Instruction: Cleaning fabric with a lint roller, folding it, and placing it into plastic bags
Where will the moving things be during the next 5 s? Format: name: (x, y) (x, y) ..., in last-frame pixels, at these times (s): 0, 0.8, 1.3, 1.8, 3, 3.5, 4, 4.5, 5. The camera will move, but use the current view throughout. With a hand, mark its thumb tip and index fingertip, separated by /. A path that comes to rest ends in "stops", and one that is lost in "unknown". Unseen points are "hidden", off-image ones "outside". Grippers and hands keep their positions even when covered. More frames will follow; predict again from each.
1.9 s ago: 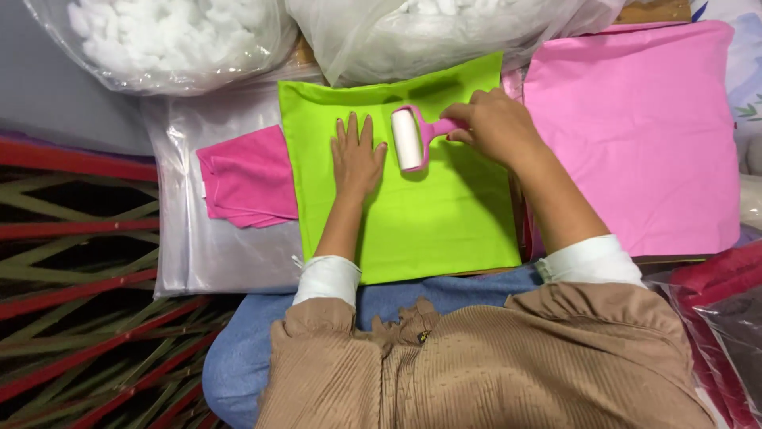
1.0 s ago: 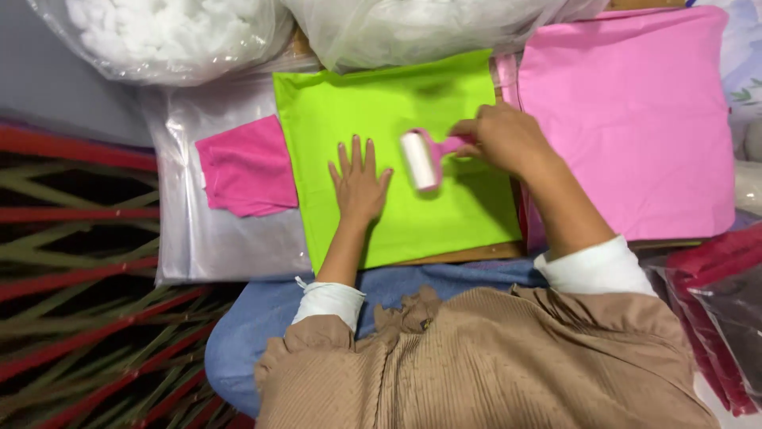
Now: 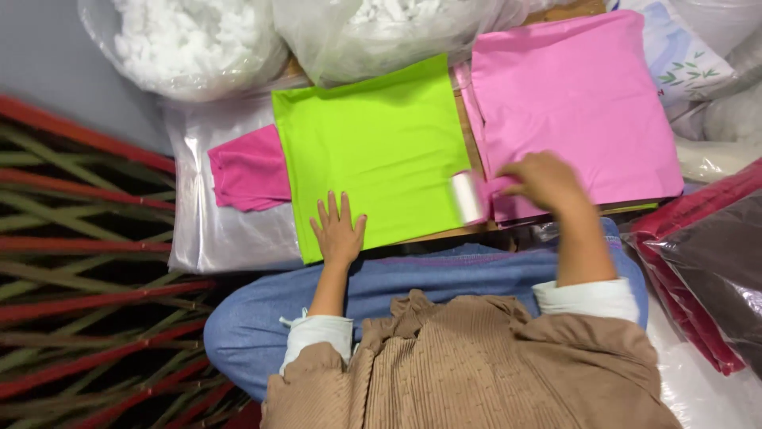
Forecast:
pink lint roller: (486, 191) (574, 118) (574, 118) (574, 118) (540, 122) (422, 204) (419, 178) (426, 145) (439, 144)
lime green fabric cover: (376, 157) (379, 150) (444, 164) (375, 116) (361, 153) stops
left hand: (365, 217)/(346, 195) (468, 163)/(476, 160) (326, 64)/(323, 79) (153, 69)/(114, 61) (339, 203)/(323, 184) (339, 217)/(322, 198) (360, 192)/(340, 175) (334, 223)/(317, 205) (319, 204)/(305, 187)
right hand: (503, 194)/(501, 176) (485, 193)/(486, 196) (583, 138)/(594, 133) (725, 18)/(719, 0) (559, 125)/(577, 123) (447, 204)/(447, 194) (457, 183)/(452, 172) (453, 152)/(455, 146) (462, 150)/(462, 143)

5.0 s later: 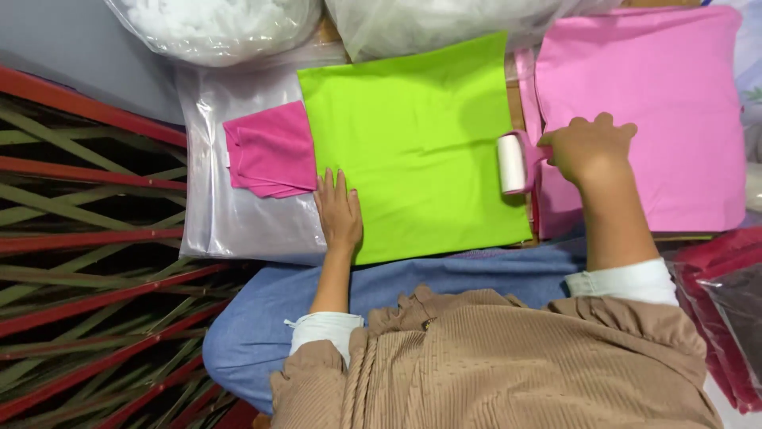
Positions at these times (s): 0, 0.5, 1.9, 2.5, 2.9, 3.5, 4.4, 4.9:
pink lint roller: (531, 157) (508, 125) (523, 96) (459, 183) (469, 212) (453, 176) (448, 97) (504, 44)
left hand: (356, 192)/(342, 171) (363, 162)/(346, 140) (370, 142)/(352, 122) (387, 209)/(369, 185) (398, 218)/(378, 193) (385, 189)/(367, 166) (377, 113)/(359, 83) (371, 87)/(354, 52)
right hand: (534, 154)/(532, 144) (510, 125)/(525, 127) (539, 89)/(544, 86) (492, 191)/(486, 174) (500, 222)/(492, 205) (482, 181)/(479, 166) (475, 87)/(476, 73) (525, 43)/(535, 35)

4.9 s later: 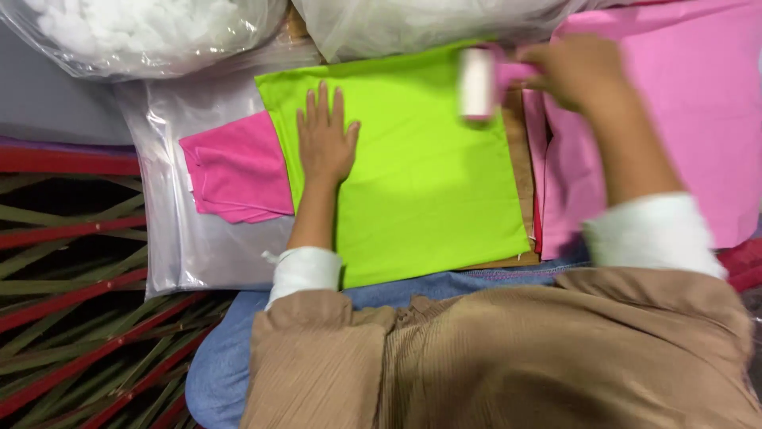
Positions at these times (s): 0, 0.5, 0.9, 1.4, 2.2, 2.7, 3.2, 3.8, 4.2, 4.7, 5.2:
pink lint roller: (498, 77) (641, 133) (641, 133) (641, 133) (641, 133) (641, 133) (641, 147) (453, 190) (475, 240) (473, 284) (443, 242)
lime green fabric cover: (402, 167) (402, 167) (392, 159) (423, 199) (492, 167) (443, 159) (427, 201) stops
left hand: (357, 126)/(337, 92) (484, 205)/(485, 179) (504, 248)/(503, 227) (473, 165)/(472, 155) (237, 40)/(255, 16) (285, 266)/(300, 266) (362, 239)/(353, 216) (387, 205)/(367, 173) (383, 235)/(359, 207) (397, 238)/(375, 210) (390, 260)/(368, 232)
right hand: (521, 83)/(532, 73) (555, 202)/(564, 182) (522, 217)/(529, 220) (564, 281)/(562, 262) outside (625, 249)/(617, 240) (647, 192)/(679, 164) (491, 203)/(490, 178) (505, 258)/(500, 242) (516, 296)/(503, 274) (481, 239)/(468, 225)

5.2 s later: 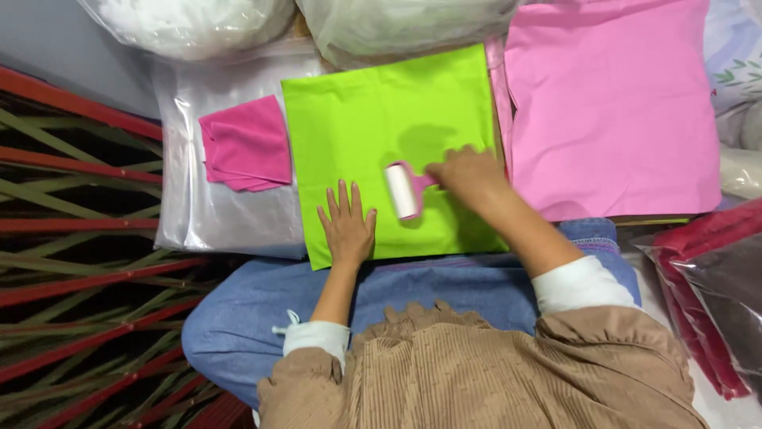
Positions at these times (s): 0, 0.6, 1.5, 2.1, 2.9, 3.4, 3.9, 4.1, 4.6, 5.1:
pink lint roller: (418, 185) (498, 98) (511, 73) (441, 194) (594, 104) (594, 104) (594, 104) (594, 104) (594, 104) (563, 76)
lime green fabric cover: (395, 161) (395, 161) (395, 161) (395, 161) (407, 142) (491, 165) (427, 102) (419, 114) (410, 101) (402, 129)
left hand: (373, 210)/(354, 185) (335, 143)/(317, 120) (345, 116)/(323, 92) (384, 185)/(370, 157) (498, 168)/(500, 167) (340, 44)/(346, 58) (137, 38)/(102, 17) outside (289, 37)/(268, 3) (348, 171)/(334, 155)
right hand: (453, 182)/(442, 171) (497, 95)/(494, 92) (513, 66)/(517, 56) (482, 193)/(471, 177) (495, 201)/(503, 203) (653, 158)/(653, 146) outside outside outside (560, 101)/(581, 96)

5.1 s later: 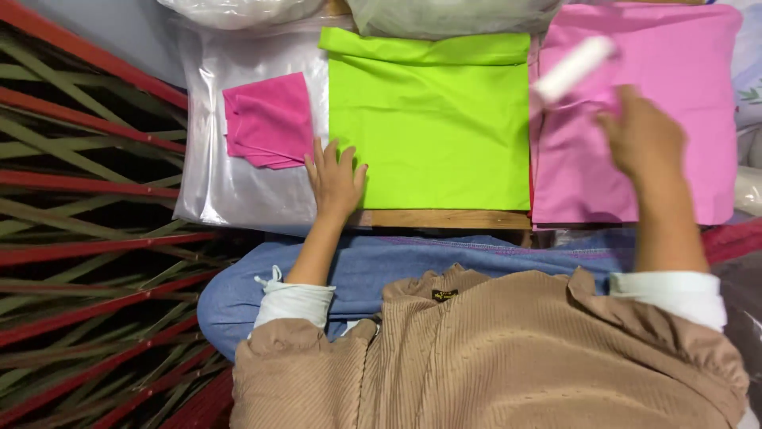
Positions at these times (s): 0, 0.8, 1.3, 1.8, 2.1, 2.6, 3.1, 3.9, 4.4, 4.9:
pink lint roller: (589, 89) (425, 186) (414, 122) (364, 90) (387, 65) (420, 127) (433, 200) (460, 139) (426, 87) (442, 75)
left hand: (364, 167)/(352, 149) (374, 188)/(356, 165) (368, 134)/(349, 108) (320, 111)/(311, 88) (323, 99)/(311, 75) (355, 136)/(343, 110) (387, 186)/(370, 159) (379, 158)/(361, 136) (376, 103)/(368, 83) (377, 97)/(363, 73)
right hand: (585, 115)/(605, 111) (457, 188)/(451, 177) (445, 122)/(440, 113) (393, 86)/(384, 73) (403, 63)/(404, 52) (451, 125)/(443, 114) (468, 196)/(458, 185) (485, 142)/(479, 130) (457, 90)/(452, 78) (469, 72)/(466, 60)

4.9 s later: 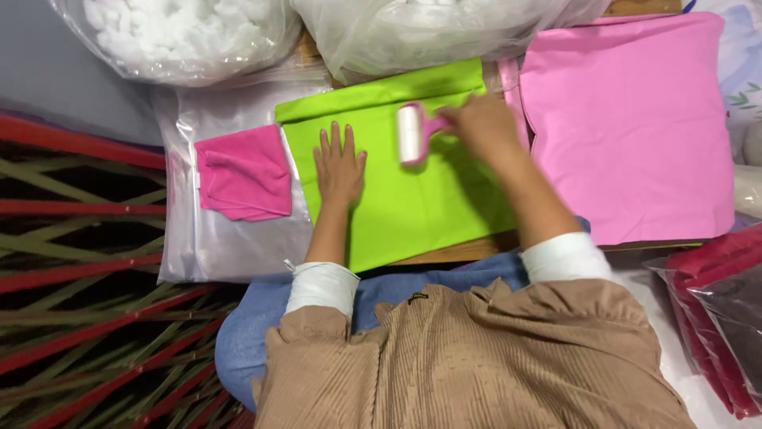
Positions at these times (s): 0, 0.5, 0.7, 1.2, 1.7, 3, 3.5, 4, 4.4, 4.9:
pink lint roller: (426, 129) (470, 185) (511, 188) (511, 195) (496, 171) (419, 188) (434, 238) (456, 263) (452, 271) (419, 276)
lime green fabric cover: (399, 164) (399, 164) (399, 164) (399, 164) (399, 164) (399, 164) (399, 164) (444, 200) (439, 193) (422, 224)
left hand: (362, 151)/(346, 127) (375, 203)/(354, 178) (377, 210)/(355, 188) (384, 208)/(363, 184) (329, 199)/(306, 179) (326, 212)/(320, 190) (342, 239)/(333, 217) (355, 251)/(343, 230) (358, 222)/(357, 214) (338, 235)/(318, 217)
right hand: (454, 127)/(450, 114) (495, 185)/(490, 171) (530, 195)/(524, 176) (542, 205)/(536, 187) (502, 177)/(500, 159) (432, 187)/(428, 175) (449, 241)/(445, 229) (475, 270)/(472, 253) (481, 285)/(470, 262) (443, 285)/(436, 267)

